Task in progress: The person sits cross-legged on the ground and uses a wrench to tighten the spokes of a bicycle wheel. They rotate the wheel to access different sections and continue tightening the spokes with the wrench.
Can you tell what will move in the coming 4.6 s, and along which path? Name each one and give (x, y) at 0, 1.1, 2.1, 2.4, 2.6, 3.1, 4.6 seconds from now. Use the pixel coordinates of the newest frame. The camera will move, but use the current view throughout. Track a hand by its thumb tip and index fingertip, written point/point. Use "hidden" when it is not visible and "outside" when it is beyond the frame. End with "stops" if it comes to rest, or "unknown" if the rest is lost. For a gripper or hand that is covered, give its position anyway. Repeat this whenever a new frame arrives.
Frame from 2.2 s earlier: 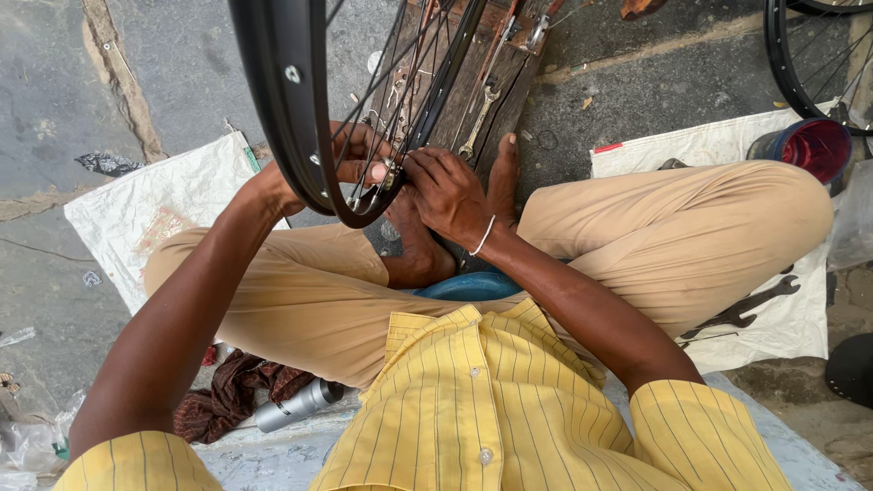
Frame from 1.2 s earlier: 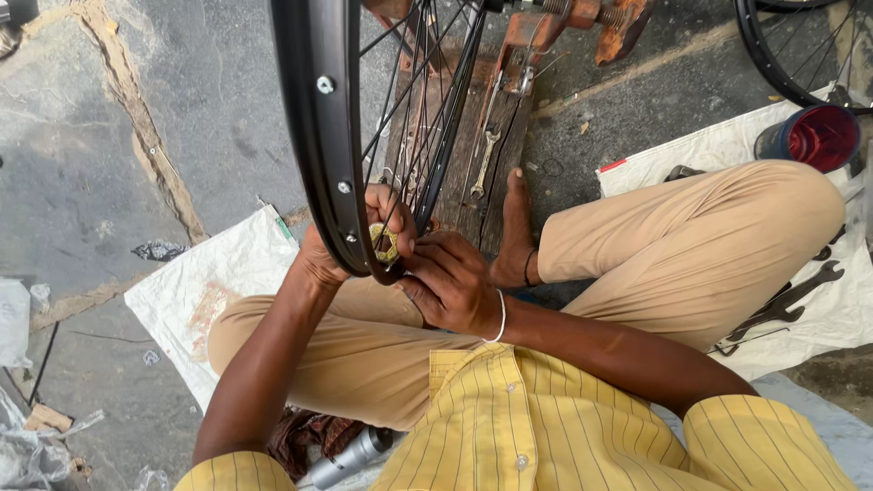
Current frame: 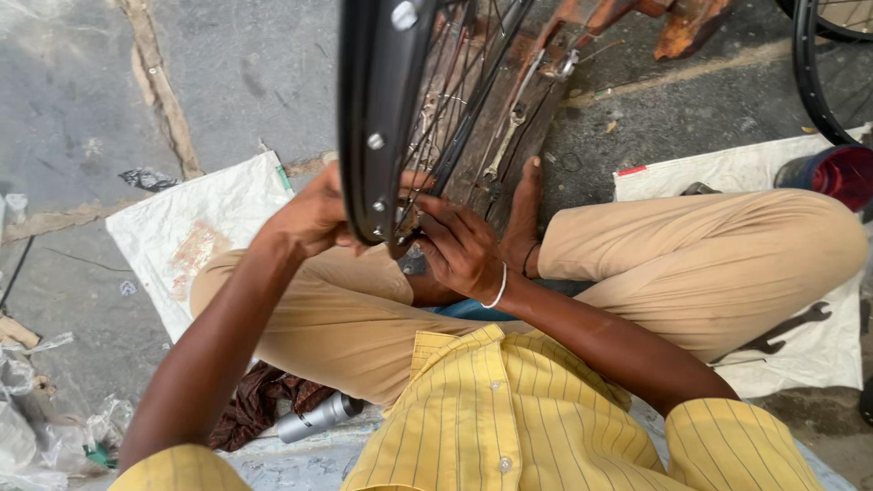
black spoked bicycle wheel: (416, 102) (390, 101) (394, 107) (381, 125) (357, 165) (371, 159) (353, 150)
small round metal spoke wrench: (405, 218) (392, 191) hidden hidden hidden hidden hidden
left hand: (376, 215)/(400, 190) (381, 175)/(379, 158) (355, 203)/(356, 206) (476, 327)/(451, 325) outside/(463, 482) outside (396, 228)/(381, 221)
right hand: (414, 238)/(420, 221) (413, 239)/(417, 207) (487, 155)/(505, 161) (463, 131)/(494, 157) (459, 130)/(489, 156) (465, 110)/(489, 131) (463, 126)/(487, 157)

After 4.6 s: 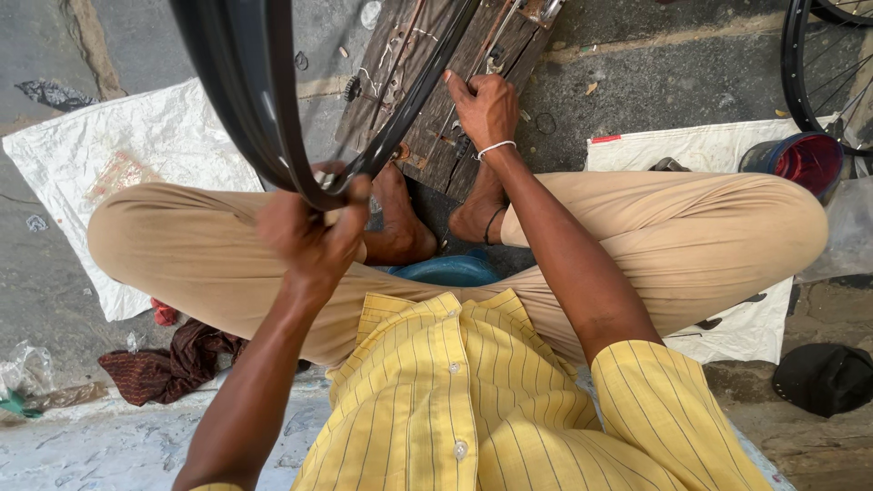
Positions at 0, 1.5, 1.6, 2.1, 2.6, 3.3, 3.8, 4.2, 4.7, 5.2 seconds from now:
black spoked bicycle wheel: (321, 82) (319, 85) (316, 81) (311, 85) (317, 75) (339, 71) (348, 72) (340, 70) (352, 69) (345, 65)
small round metal spoke wrench: hidden (249, 240) (270, 234) hidden hidden (392, 98) (396, 97) (395, 106) (392, 123) (383, 129)
left hand: (365, 183)/(347, 173) (327, 236)/(252, 166) (351, 195)/(268, 144) (388, 182)/(361, 150) (161, 135)/(211, 136) (392, 96)/(396, 84) (398, 100)/(393, 88) (387, 107)/(394, 93) (388, 136)/(392, 105) (380, 142)/(383, 114)
right hand: (449, 71)/(472, 111) (449, 75)/(473, 115) (449, 76)/(473, 116) (450, 76)/(475, 115) (452, 75)/(472, 113) (416, 134)/(422, 109) (413, 141)/(420, 114) (411, 144)/(417, 117) (409, 155)/(412, 130) (396, 166)/(403, 140)

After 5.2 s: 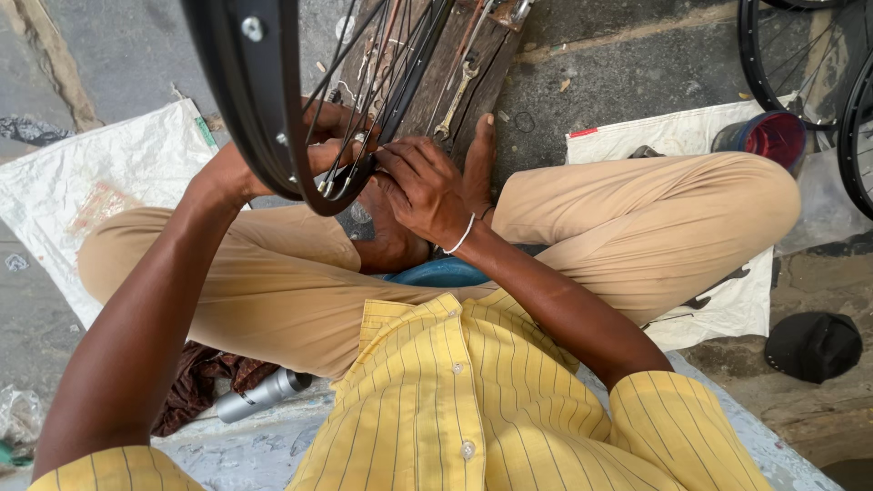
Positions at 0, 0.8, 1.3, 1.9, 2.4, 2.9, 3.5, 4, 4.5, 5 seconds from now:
black spoked bicycle wheel: (316, 85) (342, 82) (351, 81) (344, 74) (358, 76) (357, 80) (333, 80) (343, 79) (398, 65) (355, 70)
small round metal spoke wrench: (359, 143) (355, 165) (374, 145) (374, 154) (367, 149) (369, 164) (374, 147) hidden hidden hidden
left hand: (356, 155)/(359, 129) (345, 137)/(369, 137) (399, 159)/(347, 146) (374, 140)/(363, 128) (374, 172)/(376, 162) (370, 168)/(370, 160) (395, 158)/(354, 148) (306, 101)/(301, 92) (186, 4)/(210, 100) (309, 141)/(315, 144)
right hand: (375, 178)/(380, 152) (365, 202)/(374, 179) (383, 171)/(388, 154) (385, 177)/(389, 154) (373, 199)/(380, 175) (373, 204)/(382, 182) (386, 188)/(390, 170) (376, 199)/(382, 176) outside (452, 108)/(476, 117)

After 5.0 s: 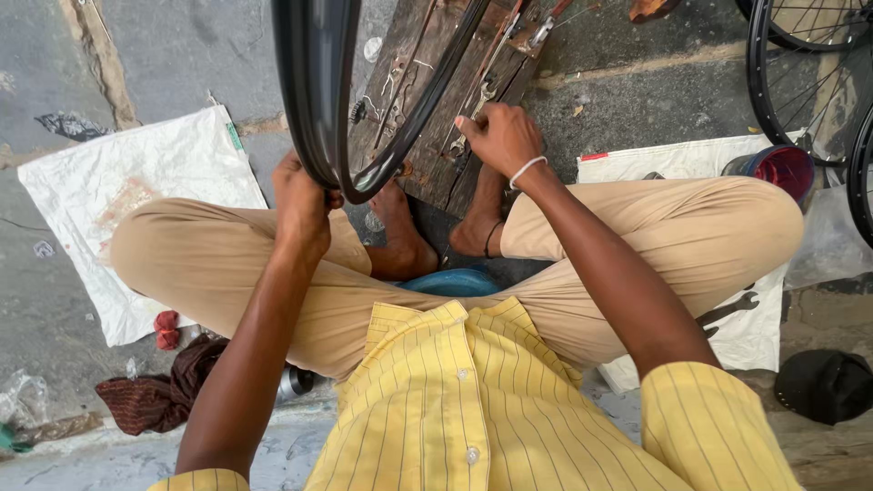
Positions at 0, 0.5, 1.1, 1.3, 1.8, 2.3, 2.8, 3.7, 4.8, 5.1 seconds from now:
black spoked bicycle wheel: (371, 82) (347, 107) (340, 116) (338, 117) (335, 114) (331, 101) (351, 98) (332, 107) (324, 107) (333, 101)
small round metal spoke wrench: hidden hidden hidden hidden hidden (304, 216) (289, 209) (320, 230) hidden hidden
left hand: (324, 145)/(329, 149) (391, 167)/(383, 161) (403, 164)/(393, 155) (404, 165)/(394, 158) (405, 169)/(383, 145) (351, 191)/(330, 169) (355, 160)/(289, 114) (362, 193)/(345, 188) (388, 191)/(370, 169) (198, 159)/(263, 176)
right hand: (462, 123)/(484, 133) (442, 96)/(459, 123) (445, 97)/(459, 125) (445, 98)/(460, 124) (445, 98)/(460, 125) (445, 97)/(462, 124) (448, 98)/(464, 126) (447, 100)/(465, 127) (447, 102)/(462, 130) (458, 101)/(472, 130)

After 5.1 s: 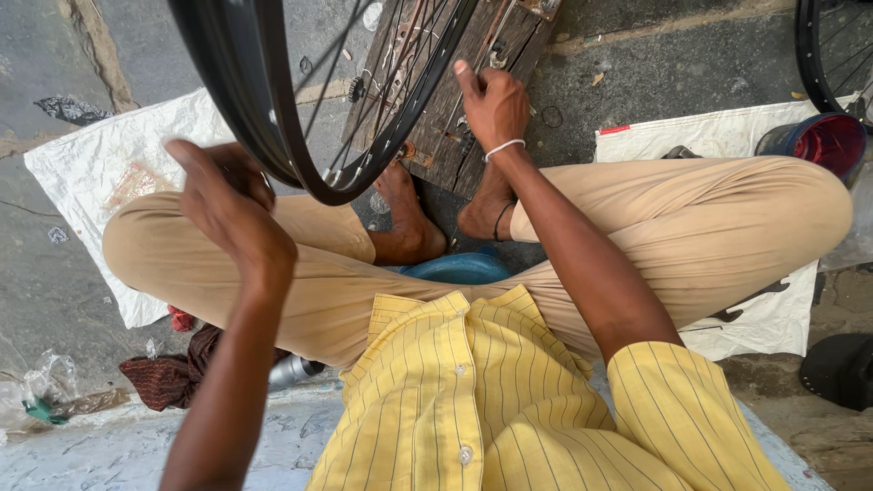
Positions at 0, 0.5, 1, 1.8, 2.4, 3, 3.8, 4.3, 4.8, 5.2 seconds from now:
black spoked bicycle wheel: (322, 79) (341, 71) (351, 74) (348, 75) (350, 74) (359, 76) (375, 73) (375, 76) (374, 67) (337, 53)
small round metal spoke wrench: hidden (381, 98) (383, 100) (385, 128) (381, 131) (378, 133) (388, 130) (387, 134) (377, 132) (356, 152)
left hand: (177, 151)/(252, 165) (376, 107)/(364, 77) (383, 109)/(365, 78) (385, 129)/(373, 101) (389, 151)/(372, 137) (400, 156)/(354, 138) (385, 137)/(386, 117) (382, 144)/(389, 128) (399, 155)/(360, 129) (368, 153)/(343, 80)
right hand: (464, 69)/(479, 102) (418, 126)/(414, 97) (403, 150)/(402, 119) (403, 149)/(405, 119) (399, 156)/(399, 129) (402, 157)/(401, 129) (407, 156)/(403, 134) (406, 156)/(404, 126) (398, 170)/(401, 133) (385, 172)/(388, 144)

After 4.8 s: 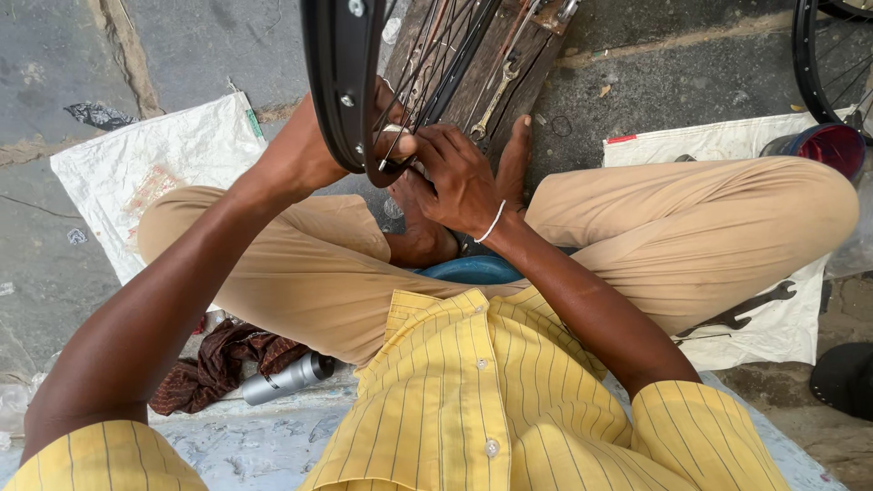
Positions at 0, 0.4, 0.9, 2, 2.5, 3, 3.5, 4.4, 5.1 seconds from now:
black spoked bicycle wheel: (393, 75) (361, 60) (372, 64) outside outside outside outside outside outside
small round metal spoke wrench: (396, 134) (378, 148) hidden hidden hidden hidden hidden hidden hidden
left hand: (416, 154)/(378, 132) (390, 150)/(368, 82) (284, 8)/(306, 16) (426, 59)/(399, 71) (423, 56)/(402, 70) (416, 50)/(394, 70) (414, 52)/(394, 72) (418, 53)/(394, 71) (422, 54)/(398, 71)
right hand: (410, 174)/(414, 139) (397, 177)/(401, 149) (270, 96)/(279, 78) (465, 213)/(469, 201) (464, 211)/(471, 201) (403, 201)/(413, 176) (369, 168)/(380, 167) (291, 204)/(305, 191) (388, 170)/(399, 161)

